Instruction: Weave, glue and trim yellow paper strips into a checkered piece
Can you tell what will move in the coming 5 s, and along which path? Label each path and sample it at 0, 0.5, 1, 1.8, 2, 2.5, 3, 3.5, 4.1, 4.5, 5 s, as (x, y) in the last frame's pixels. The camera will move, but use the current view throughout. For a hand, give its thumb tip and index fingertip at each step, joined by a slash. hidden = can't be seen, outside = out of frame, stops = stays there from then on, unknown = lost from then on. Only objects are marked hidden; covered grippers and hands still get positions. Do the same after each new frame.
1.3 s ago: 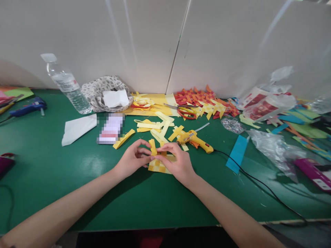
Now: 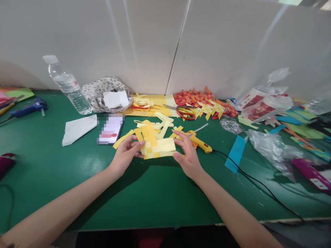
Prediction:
woven yellow paper piece: (153, 145) (150, 151) (146, 152) (149, 158) (149, 158) (149, 156) (148, 159) stops
yellow hot glue gun: (194, 138) (194, 138) (194, 138) (195, 135) (199, 130) (193, 128) (164, 143) (161, 144) stops
left hand: (145, 141)/(140, 142) (154, 154)/(154, 148) (133, 152)/(150, 153) (151, 167)/(154, 154) (152, 173)/(149, 156) (144, 154)/(148, 147) (145, 150)/(142, 148) (144, 155)/(144, 145) stops
right hand: (170, 150)/(172, 132) (167, 150)/(172, 135) (187, 142)/(184, 132) (196, 138)/(203, 127) (200, 135)/(206, 125) (189, 134)/(202, 118) (170, 146)/(172, 128) (170, 147)/(169, 129) stops

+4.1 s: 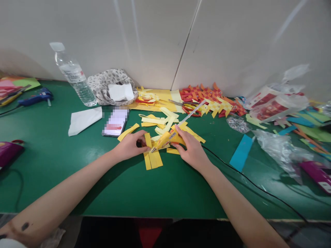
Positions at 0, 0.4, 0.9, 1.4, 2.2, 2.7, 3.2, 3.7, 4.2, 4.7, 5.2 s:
yellow hot glue gun: (169, 138) (169, 138) (169, 138) (167, 139) (177, 137) (180, 133) (182, 132) (183, 131) (180, 129) (172, 133) (174, 131)
left hand: (150, 149)/(149, 140) (149, 148)/(150, 139) (149, 147)/(151, 140) (148, 145)/(151, 139) (151, 149)/(151, 141) (153, 151)/(152, 144) (151, 151)/(151, 145) (155, 144)/(152, 138) (150, 140)/(149, 141) stops
right hand: (175, 142)/(175, 124) (175, 142)/(175, 124) (175, 142)/(175, 124) (171, 145)/(173, 125) (181, 144)/(182, 125) (183, 142)/(185, 123) (184, 141)/(188, 122) (185, 139)/(190, 121) (178, 139)/(187, 120) (177, 140)/(178, 123) (178, 138)/(182, 121)

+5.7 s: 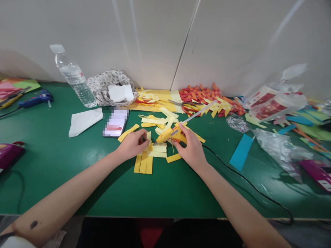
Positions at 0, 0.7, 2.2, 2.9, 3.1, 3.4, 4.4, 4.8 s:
yellow hot glue gun: (172, 134) (172, 133) (189, 128) (191, 127) (191, 127) (190, 128) (185, 130) (172, 139)
left hand: (150, 141)/(146, 141) (149, 141)/(146, 140) (153, 143)/(150, 140) (155, 149)/(150, 142) (155, 160)/(150, 149) (155, 157)/(150, 149) (147, 149)/(148, 147) (146, 150)/(148, 147)
right hand: (175, 139)/(179, 123) (175, 139)/(180, 122) (187, 135)/(197, 119) (189, 134)/(201, 118) (189, 134)/(202, 118) (188, 135)/(201, 118) (182, 138)/(194, 119) (176, 143)/(177, 125)

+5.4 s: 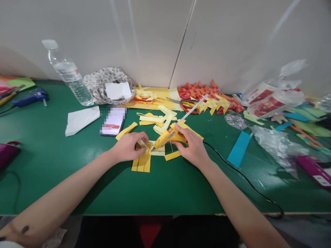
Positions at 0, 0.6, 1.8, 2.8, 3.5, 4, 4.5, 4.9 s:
woven yellow paper piece: (145, 154) (145, 154) (145, 152) (146, 152) (146, 152) (148, 148) (151, 144) (151, 145)
yellow hot glue gun: (170, 136) (168, 136) (179, 128) (184, 126) (190, 125) (189, 131) (196, 131) (196, 131)
left hand: (144, 147)/(146, 144) (144, 148)/(146, 144) (146, 140)/(149, 137) (155, 152)/(150, 140) (149, 149)/(146, 140) (149, 141)/(144, 137) (151, 139)/(143, 139) (152, 143)/(143, 142)
right hand: (174, 140)/(174, 123) (172, 142)/(173, 123) (179, 135)/(187, 117) (181, 133)/(192, 117) (189, 133)/(198, 117) (191, 136)/(193, 123) (175, 136)/(176, 126) (155, 140)/(156, 122)

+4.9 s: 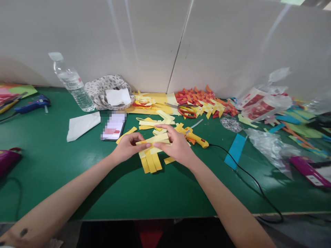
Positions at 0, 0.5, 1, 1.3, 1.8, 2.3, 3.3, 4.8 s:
woven yellow paper piece: (151, 149) (153, 150) (153, 150) (155, 148) (154, 149) (157, 151) (157, 147) (155, 142)
right hand: (154, 144)/(155, 127) (170, 132)/(175, 119) (168, 132)/(174, 121) (163, 136)/(166, 124) (167, 133)/(172, 122) (158, 140)/(161, 125) (162, 137)/(164, 123) (172, 128)/(179, 120)

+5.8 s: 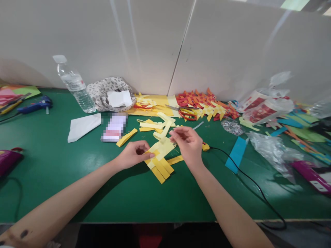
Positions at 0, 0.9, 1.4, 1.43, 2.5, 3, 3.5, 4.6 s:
woven yellow paper piece: (158, 157) (148, 141) (145, 143) (146, 143) (152, 139) (154, 140) (151, 142) (153, 146)
yellow hot glue gun: (197, 141) (188, 137) (202, 123) (203, 123) (193, 126) stops
left hand: (156, 156)/(147, 154) (145, 137)/(144, 139) (144, 137)/(143, 139) (144, 136)/(143, 139) (151, 148)/(151, 136) (154, 150)/(154, 141) (153, 145)/(153, 142) (150, 141)/(150, 138)
right hand: (173, 132)/(175, 130) (190, 142)/(193, 130) (200, 130)/(209, 122) (202, 129)/(211, 122) (154, 144)/(159, 130) (156, 146)/(162, 131) (179, 127)/(181, 125) (159, 148)/(160, 137)

